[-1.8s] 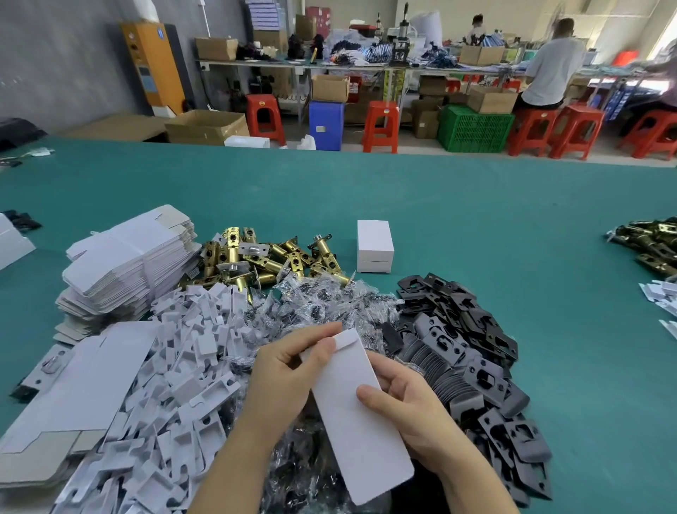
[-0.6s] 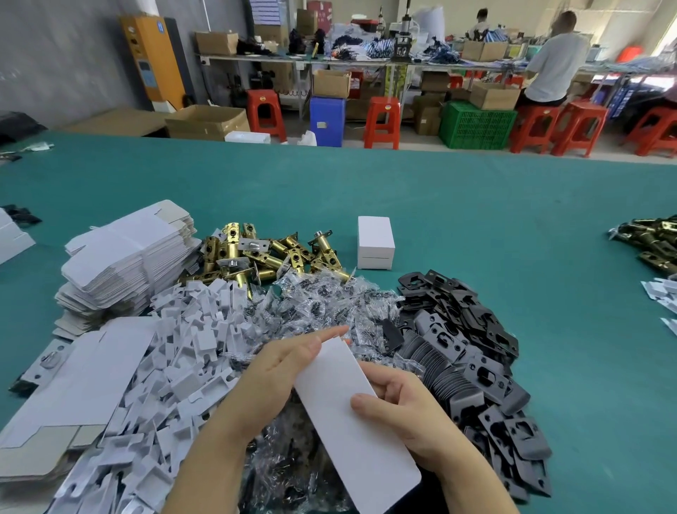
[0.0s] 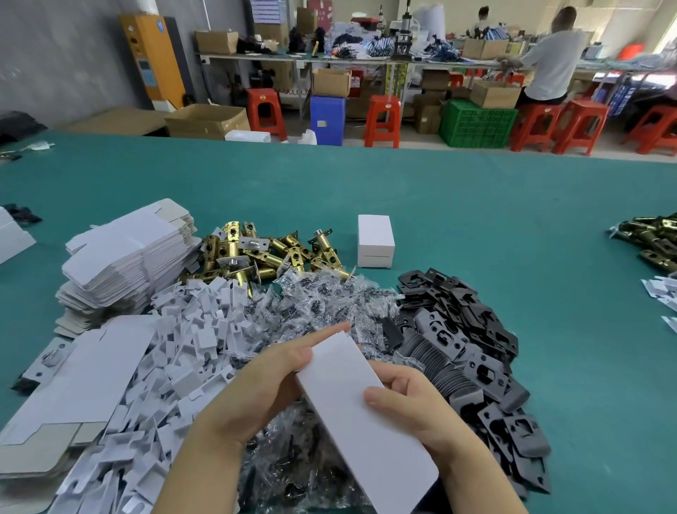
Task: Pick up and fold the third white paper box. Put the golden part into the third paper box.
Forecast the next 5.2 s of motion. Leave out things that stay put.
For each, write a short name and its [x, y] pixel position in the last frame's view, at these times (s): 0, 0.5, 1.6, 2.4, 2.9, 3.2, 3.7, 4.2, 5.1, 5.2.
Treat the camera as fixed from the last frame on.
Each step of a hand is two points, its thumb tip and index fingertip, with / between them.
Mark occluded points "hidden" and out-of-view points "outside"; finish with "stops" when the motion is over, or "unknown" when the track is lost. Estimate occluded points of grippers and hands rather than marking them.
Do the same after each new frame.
white paper box: [364, 418] [364, 421] [362, 327] [367, 340] [358, 345] [354, 347] [356, 344] [374, 334] stops
golden door latch: hidden hidden hidden hidden hidden hidden hidden [320, 313] [331, 319] [314, 329]
left hand: [311, 350]/[342, 330] [337, 354]/[351, 325] [348, 349]/[348, 313] [338, 337]/[339, 314] [254, 266]/[254, 257] [245, 268]/[244, 265] [248, 227]/[245, 232] [294, 309]/[299, 322] [338, 331]/[335, 316] [333, 324]/[327, 318]
right hand: [359, 389]/[336, 373] [356, 391]/[334, 372] [409, 329]/[362, 332] [367, 359]/[372, 333] [362, 363]/[366, 337] [358, 362]/[364, 337] [357, 359]/[364, 337] [379, 352]/[377, 329] [376, 351]/[376, 328] [368, 350]/[373, 328]

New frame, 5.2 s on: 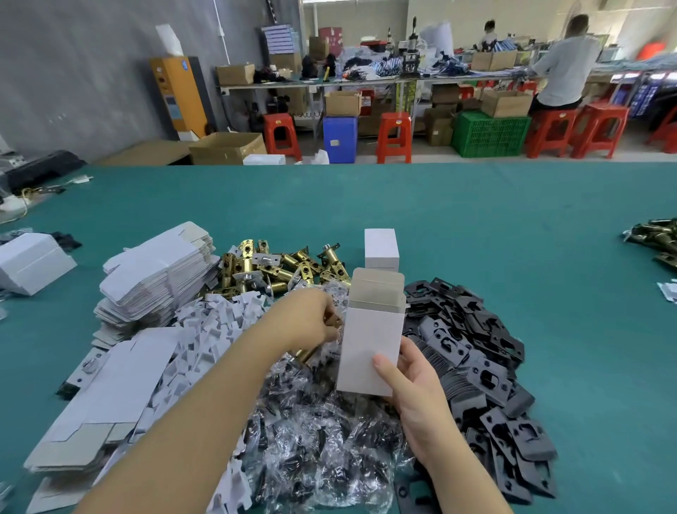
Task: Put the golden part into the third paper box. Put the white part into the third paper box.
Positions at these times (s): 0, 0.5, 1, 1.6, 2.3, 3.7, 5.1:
white paper box: [370, 342] [356, 351] [360, 352] [360, 351] [351, 352] [352, 351] [351, 365]
golden door latch: [320, 337] [291, 276] [356, 290] [354, 297] hidden hidden hidden
left hand: [338, 333]/[332, 326] [300, 258]/[295, 235] [359, 275]/[355, 254] [365, 302]/[366, 294] [332, 293]/[334, 300] [245, 325]/[241, 337] [371, 269]/[376, 271]
right hand: [368, 354]/[375, 335] [358, 365]/[363, 339] [363, 363]/[363, 338] [362, 360]/[365, 331] [356, 368]/[361, 337] [356, 370]/[366, 341] [355, 363]/[355, 340]

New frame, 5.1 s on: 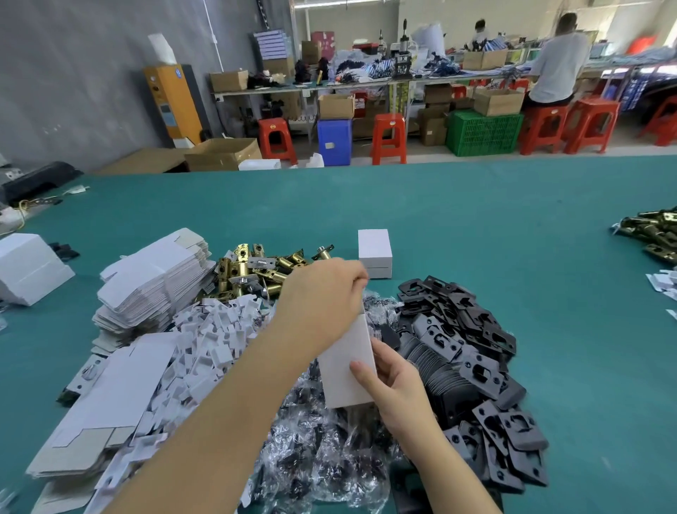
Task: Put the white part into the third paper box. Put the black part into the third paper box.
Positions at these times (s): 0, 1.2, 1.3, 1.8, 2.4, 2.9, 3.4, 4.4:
white paper box: [345, 362] [345, 366] [343, 359] [345, 351] [342, 354] [343, 356] [345, 353] [363, 341]
black strike plate: hidden [411, 305] [402, 291] [342, 279] [345, 307] hidden hidden hidden
left hand: [361, 269]/[367, 271] [408, 311]/[405, 301] [406, 290]/[413, 279] [328, 277]/[329, 274] [341, 289]/[344, 295] [348, 314]/[350, 324] [343, 305]/[355, 312] [258, 369]/[258, 365]
right hand: [349, 361]/[349, 338] [348, 366]/[350, 341] [349, 367]/[351, 344] [347, 365]/[354, 343] [346, 368]/[353, 343] [345, 367]/[351, 343] [348, 368]/[353, 344] [359, 362]/[368, 338]

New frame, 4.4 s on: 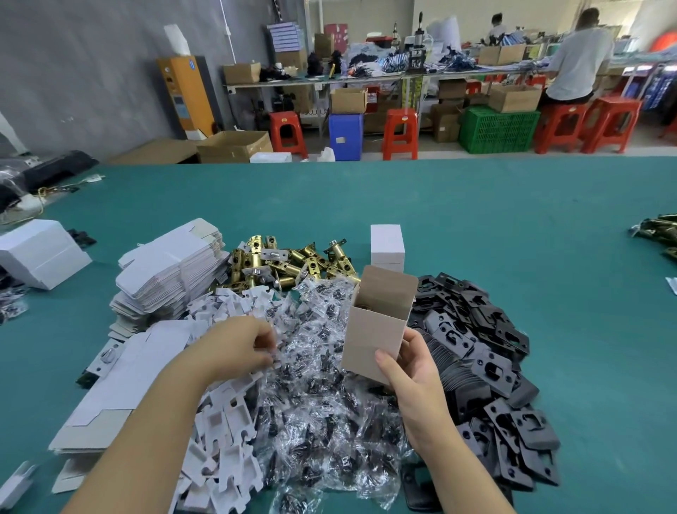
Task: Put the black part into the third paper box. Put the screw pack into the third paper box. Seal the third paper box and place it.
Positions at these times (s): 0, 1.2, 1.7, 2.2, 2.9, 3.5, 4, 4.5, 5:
white paper box: [377, 334] [368, 343] [372, 341] [376, 341] [365, 340] [360, 344] [358, 349] [353, 350] [353, 353]
clear plastic screw pack: [280, 353] [379, 305] [381, 311] [384, 317] hidden hidden hidden hidden hidden
left hand: [271, 359]/[272, 354] [381, 301]/[378, 284] [367, 307]/[387, 320] [370, 308]/[387, 308] [362, 321]/[363, 327] [321, 294]/[333, 287] [344, 309]/[361, 317] [339, 313]/[352, 294] [341, 313]/[356, 305]
right hand: [373, 355]/[382, 331] [368, 355]/[375, 330] [368, 354]/[372, 332] [366, 357]/[370, 332] [365, 361]/[396, 309] [372, 360]/[377, 318] [376, 360]/[376, 321] [378, 351]/[372, 315] [380, 350]/[375, 324]

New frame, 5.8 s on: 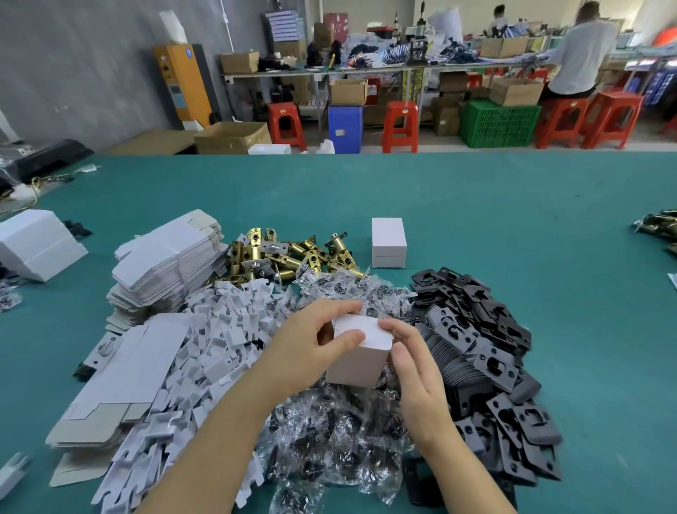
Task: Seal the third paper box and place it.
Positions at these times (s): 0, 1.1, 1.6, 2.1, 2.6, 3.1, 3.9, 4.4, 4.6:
white paper box: [360, 351] [358, 354] [358, 354] [360, 359] [355, 361] [355, 356] [368, 341] [384, 330] [378, 326]
left hand: [357, 331]/[364, 305] [362, 325]/[376, 304] [363, 320]/[374, 305] [360, 337]/[376, 315] [351, 339]/[375, 318] [348, 344]/[370, 316] [358, 350]/[339, 283] [362, 364]/[356, 340] [360, 357]/[356, 343]
right hand: [393, 345]/[376, 322] [374, 350]/[382, 309] [373, 350]/[381, 308] [393, 342]/[384, 311] [380, 349]/[379, 314] [376, 356]/[378, 320] [369, 349]/[379, 323] [401, 334]/[397, 318] [394, 334]/[390, 317]

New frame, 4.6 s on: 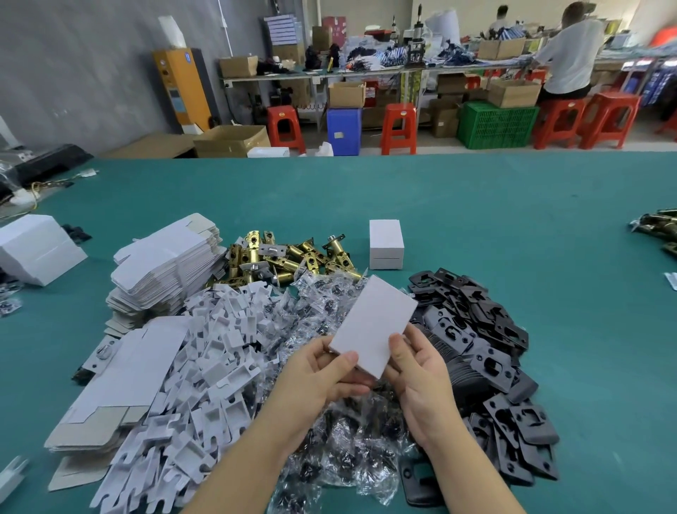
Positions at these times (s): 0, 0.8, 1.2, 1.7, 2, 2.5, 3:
white paper box: [373, 327] [371, 322] [368, 235] [385, 225] stops
left hand: [357, 359]/[353, 345] [353, 340]/[356, 341] [366, 250]/[366, 255] [378, 229]/[370, 246] [379, 231]/[369, 245] [379, 231]/[374, 248] [314, 285]/[318, 290]
right hand: [391, 335]/[387, 318] [390, 332]/[379, 317] [370, 340]/[373, 317] [379, 332]/[374, 317] [383, 329]/[378, 315] [382, 330]/[376, 315] [381, 333]/[368, 325]

